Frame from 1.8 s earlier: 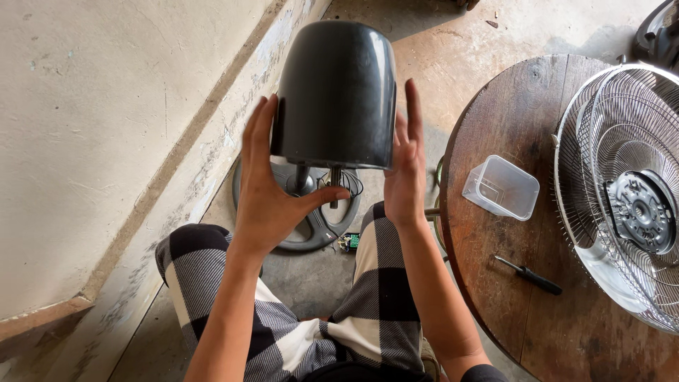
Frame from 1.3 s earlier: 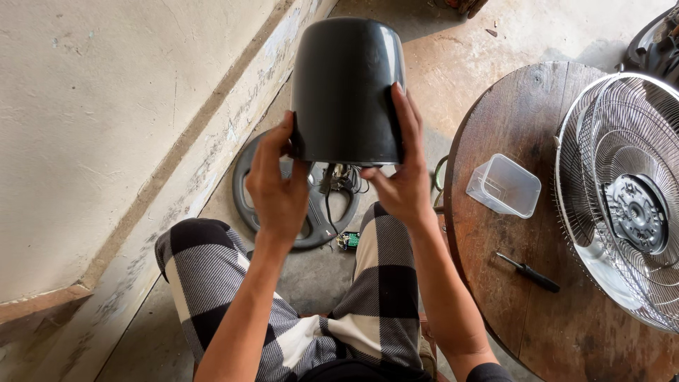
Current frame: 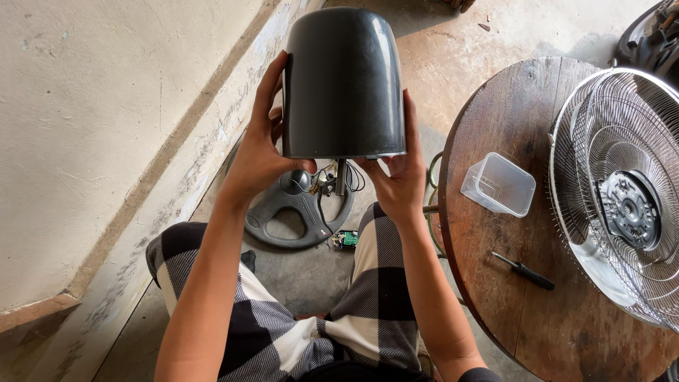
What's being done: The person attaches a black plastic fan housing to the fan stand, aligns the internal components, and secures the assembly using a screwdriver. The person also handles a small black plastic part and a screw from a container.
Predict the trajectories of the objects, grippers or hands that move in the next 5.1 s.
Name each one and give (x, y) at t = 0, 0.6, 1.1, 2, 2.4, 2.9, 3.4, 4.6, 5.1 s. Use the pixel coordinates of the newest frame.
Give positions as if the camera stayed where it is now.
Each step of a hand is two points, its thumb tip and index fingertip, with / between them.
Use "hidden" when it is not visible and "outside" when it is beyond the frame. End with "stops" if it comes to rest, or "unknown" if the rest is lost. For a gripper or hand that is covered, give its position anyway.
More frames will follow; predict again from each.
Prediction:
metal fan motor with shaft: (342, 167) (350, 164) (350, 163) (361, 157) (351, 157) (346, 156) (342, 151) (335, 147) (335, 147)
bundle of fan wires: (335, 180) (335, 180) (335, 180) (335, 180) (335, 180) (335, 180) (335, 180) (333, 182) (347, 169)
left hand: (319, 175)/(279, 59) (235, 102)/(301, 96) (267, 74)/(305, 65) (324, 165)/(271, 78) (337, 154)/(279, 91) (332, 143)/(282, 92) (327, 149)/(273, 81) (310, 161)/(308, 185) (328, 150)/(324, 157)
right hand: (354, 157)/(410, 98) (359, 154)/(409, 84) (359, 148)/(407, 90) (372, 142)/(408, 96) (366, 145)/(406, 101) (359, 145)/(404, 106) (364, 155)/(394, 101) (341, 164)/(340, 151) (340, 155)/(342, 141)

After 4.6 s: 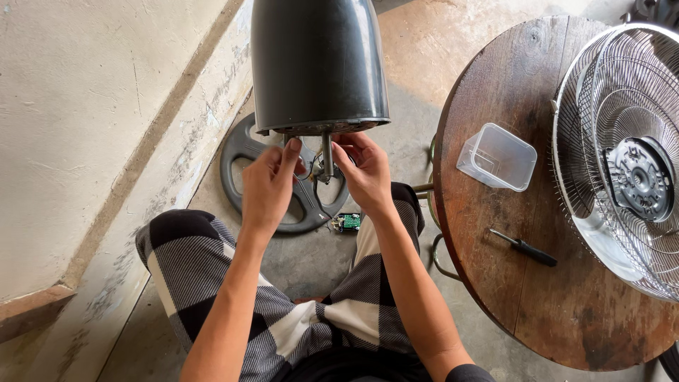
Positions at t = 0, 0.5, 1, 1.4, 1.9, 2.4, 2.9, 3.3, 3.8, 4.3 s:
black plastic motor housing: (318, 59) (318, 59) (318, 59) (318, 59) (318, 59) (325, 29) (323, 38) (319, 50) (315, 63) (310, 63)
metal fan motor with shaft: (325, 132) (325, 132) (325, 132) (325, 132) (325, 132) (325, 132) (328, 108) (328, 110) (332, 124) (328, 124)
bundle of fan wires: (320, 166) (333, 152) (333, 147) (336, 149) (340, 142) (337, 151) (342, 142) (346, 144) (356, 165) hidden
left hand: (298, 144)/(298, 170) (317, 132)/(313, 139) (319, 128)/(308, 146) (320, 136)/(312, 146) (319, 131)/(313, 146) (318, 139)/(317, 143) (324, 141)/(325, 136) (338, 134)/(332, 132) (342, 149)/(347, 144) (327, 131)/(319, 125)
right hand: (332, 147)/(330, 132) (331, 137)/(332, 122) (332, 137)/(330, 122) (338, 139)/(335, 129) (335, 139)/(341, 123) (409, 111)/(378, 77) (384, 88)/(367, 56) (382, 93)/(370, 49) (380, 106)/(370, 46) (373, 106)/(371, 46)

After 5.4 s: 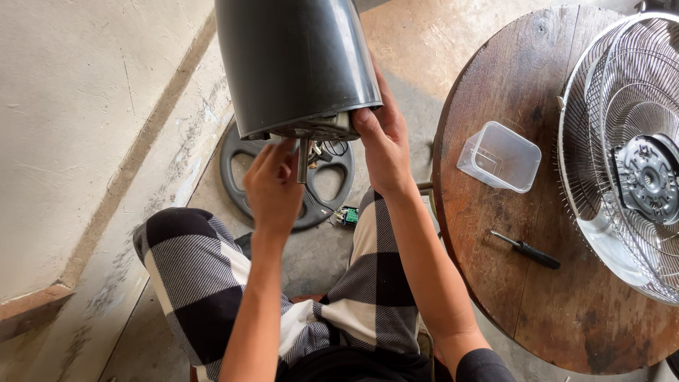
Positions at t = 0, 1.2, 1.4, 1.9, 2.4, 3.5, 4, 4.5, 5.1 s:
black plastic motor housing: (297, 58) (303, 58) (302, 55) (321, 37) (325, 25) (335, 61) (324, 59) (321, 58) (326, 49)
metal fan motor with shaft: (310, 129) (315, 133) (318, 128) (312, 121) (312, 114) (314, 141) (318, 150) (312, 146) (335, 132)
left hand: (298, 151)/(299, 139) (321, 169)/(225, 69) (329, 174)/(223, 67) (273, 75)/outside (254, 49)/outside (317, 170)/(265, 40) (322, 145)/(256, 56) (308, 151)/(253, 45) (327, 135)/(257, 55)
right hand: (358, 115)/(366, 58) (327, 150)/(376, 75) (340, 144)/(377, 67) (387, 132)/(401, 62) (379, 95)/(408, 36) (322, 167)/(405, 91) (333, 141)/(399, 90) (324, 149)/(395, 80) (349, 124)/(367, 91)

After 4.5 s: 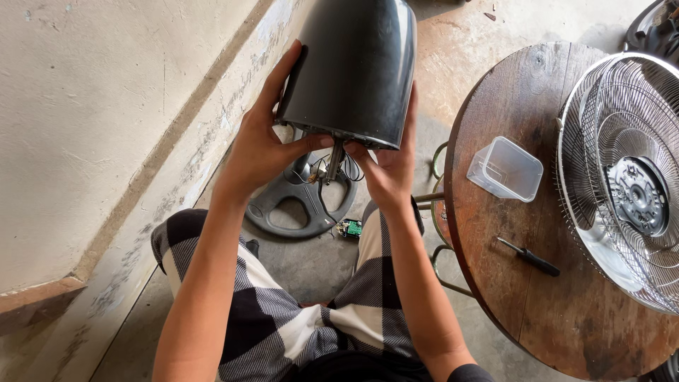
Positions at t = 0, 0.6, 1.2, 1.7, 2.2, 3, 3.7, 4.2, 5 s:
metal fan motor with shaft: (339, 143) (358, 134) (363, 133) (353, 134) (352, 126) (359, 137) (359, 130) (364, 141) (366, 144)
left hand: (335, 148)/(299, 51) (351, 136)/(302, 60) (349, 137)/(297, 64) (348, 131)/(305, 54) (328, 145)/(302, 16) (334, 147)/(305, 37) (317, 155)/(306, 23) (327, 153)/(308, 34) (355, 149)/(294, 40)
right hand: (347, 148)/(414, 91) (367, 130)/(386, 101) (369, 129)/(373, 110) (364, 132)/(374, 116) (354, 137)/(375, 108) (347, 165)/(352, 171) (364, 142)/(408, 85) (374, 142)/(400, 109) (364, 146)/(396, 95)

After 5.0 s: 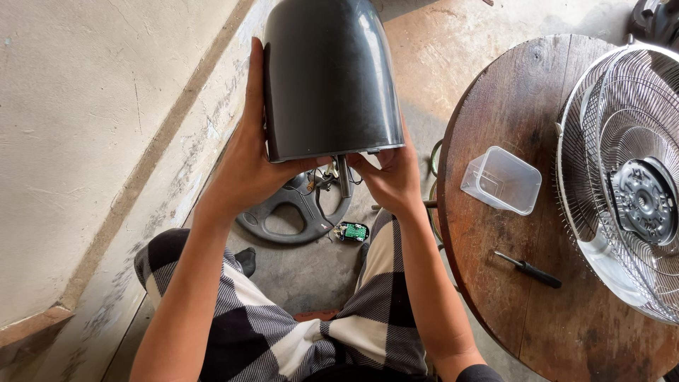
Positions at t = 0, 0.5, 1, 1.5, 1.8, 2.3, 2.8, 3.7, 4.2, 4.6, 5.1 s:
black plastic motor housing: (332, 77) (334, 83) (330, 78) (324, 77) (314, 81) (314, 85) (319, 83) (318, 80) stops
metal fan motor with shaft: (342, 162) (343, 169) (342, 161) (336, 160) (328, 159) (328, 159) (328, 159) (328, 159) (329, 149) stops
bundle of fan wires: (329, 178) (329, 178) (329, 178) (329, 178) (322, 177) (314, 195) (314, 181) (315, 169) (324, 164) stops
left hand: (332, 165)/(251, 54) (333, 156)/(256, 64) (330, 160)/(251, 60) (318, 168)/(243, 86) (308, 160)/(255, 107) (308, 160)/(275, 122) (308, 155)/(275, 115) (312, 152)/(280, 115) stops
right hand: (345, 158)/(375, 101) (346, 154)/(371, 113) (344, 155)/(368, 107) (345, 164)/(345, 144) (333, 171)/(333, 155) (313, 187)/(315, 174) (310, 170)/(315, 152) (321, 162)/(319, 151) (342, 155)/(354, 125) (337, 157)/(358, 128) (337, 158)/(362, 120)

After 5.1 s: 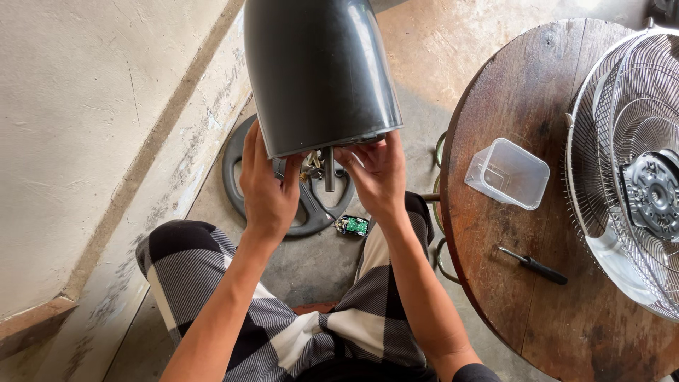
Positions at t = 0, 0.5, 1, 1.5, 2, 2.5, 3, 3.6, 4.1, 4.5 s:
metal fan motor with shaft: (329, 150) (335, 130) (324, 152) (323, 150) (327, 150) (323, 147) (328, 150) (331, 154) (331, 151) (326, 146)
left hand: (306, 149)/(279, 115) (328, 146)/(284, 108) (324, 137)/(276, 118) (317, 145)/(272, 113) (319, 140)/(279, 112) (304, 180)/(249, 101) (330, 201)/(259, 102) (293, 143)/(259, 111) (296, 144)/(262, 112) (318, 148)/(237, 66)
right hand: (337, 154)/(363, 114) (347, 136)/(357, 120) (344, 148)/(354, 131) (342, 150)/(353, 135) (345, 152)/(358, 133) (340, 161)/(388, 94) (356, 143)/(384, 103) (358, 139)/(389, 101) (357, 138)/(385, 100) (349, 139)/(393, 84)

